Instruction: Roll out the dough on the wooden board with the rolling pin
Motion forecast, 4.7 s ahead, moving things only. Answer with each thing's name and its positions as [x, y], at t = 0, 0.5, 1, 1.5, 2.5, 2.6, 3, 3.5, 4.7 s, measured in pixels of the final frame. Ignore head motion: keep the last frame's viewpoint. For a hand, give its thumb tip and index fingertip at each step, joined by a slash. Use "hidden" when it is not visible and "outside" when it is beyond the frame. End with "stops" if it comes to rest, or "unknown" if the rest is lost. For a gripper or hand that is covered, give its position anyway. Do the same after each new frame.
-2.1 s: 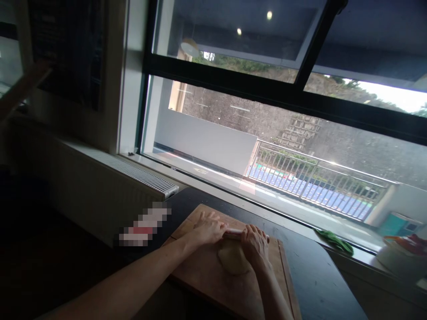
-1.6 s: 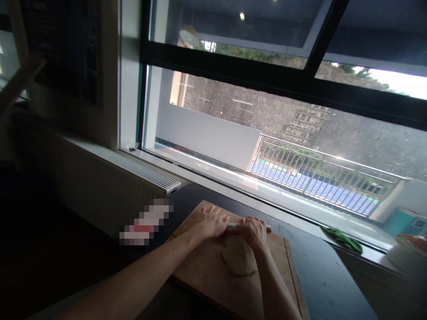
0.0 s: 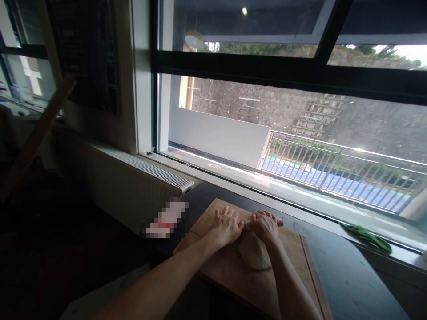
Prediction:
wooden rolling pin: [248, 224] [250, 226] [253, 230] [253, 239] [251, 246] stops
left hand: [244, 220]/[239, 216] [244, 220]/[240, 223] [251, 217]/[245, 223] [250, 223]/[247, 230] [247, 228]/[243, 234] [249, 227]/[244, 231] [250, 227]/[246, 229] [250, 227]/[246, 227] [249, 228]/[247, 222]
right hand: [255, 216]/[253, 223] [259, 222]/[256, 228] [261, 243]/[264, 235] [271, 260]/[263, 243] [263, 271]/[264, 253] [264, 266]/[264, 251] [263, 272]/[265, 253] [263, 264]/[263, 252] [263, 265]/[264, 252]

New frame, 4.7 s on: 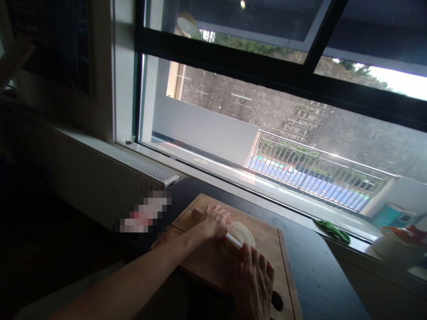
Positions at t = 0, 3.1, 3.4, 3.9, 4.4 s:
wooden rolling pin: [232, 239] [232, 239] [231, 238] [226, 241] [226, 230]
left hand: [232, 223]/[230, 218] [237, 225]/[234, 219] [238, 220]/[233, 214] [233, 227]/[230, 223] [239, 216]/[234, 213]
right hand: [241, 258]/[244, 245] [243, 239]/[242, 233] [249, 232]/[247, 228] [248, 242]/[245, 234] [254, 224]/[252, 228]

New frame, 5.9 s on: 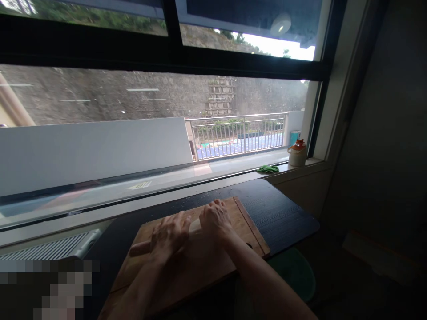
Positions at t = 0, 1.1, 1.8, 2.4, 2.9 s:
wooden rolling pin: [183, 235] [185, 228] [185, 234] [185, 225] [185, 231]
right hand: [203, 212]/[205, 215] [203, 205]/[205, 209] [204, 213]/[207, 217] [203, 200]/[204, 202] [204, 210]/[208, 216]

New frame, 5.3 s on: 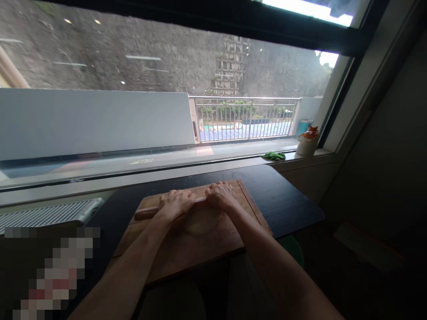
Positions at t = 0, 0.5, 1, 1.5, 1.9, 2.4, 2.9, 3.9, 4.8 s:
wooden rolling pin: [187, 205] [186, 207] [184, 207] [186, 208] [186, 218] [188, 200] [187, 207] [193, 236] [203, 222]
left hand: [192, 196]/[191, 200] [193, 198]/[192, 200] [193, 197]/[193, 202] [194, 196]/[193, 203] [192, 205]/[194, 208] [190, 186]/[190, 191] [194, 196]/[192, 203] [187, 224]/[192, 214] [200, 200]/[202, 202]
right hand: [208, 190]/[210, 193] [207, 191]/[210, 194] [208, 190]/[210, 195] [208, 193]/[211, 197] [210, 204]/[212, 208] [206, 184]/[209, 189] [209, 194]/[211, 201] [221, 242]/[216, 229] [226, 233]/[219, 222]

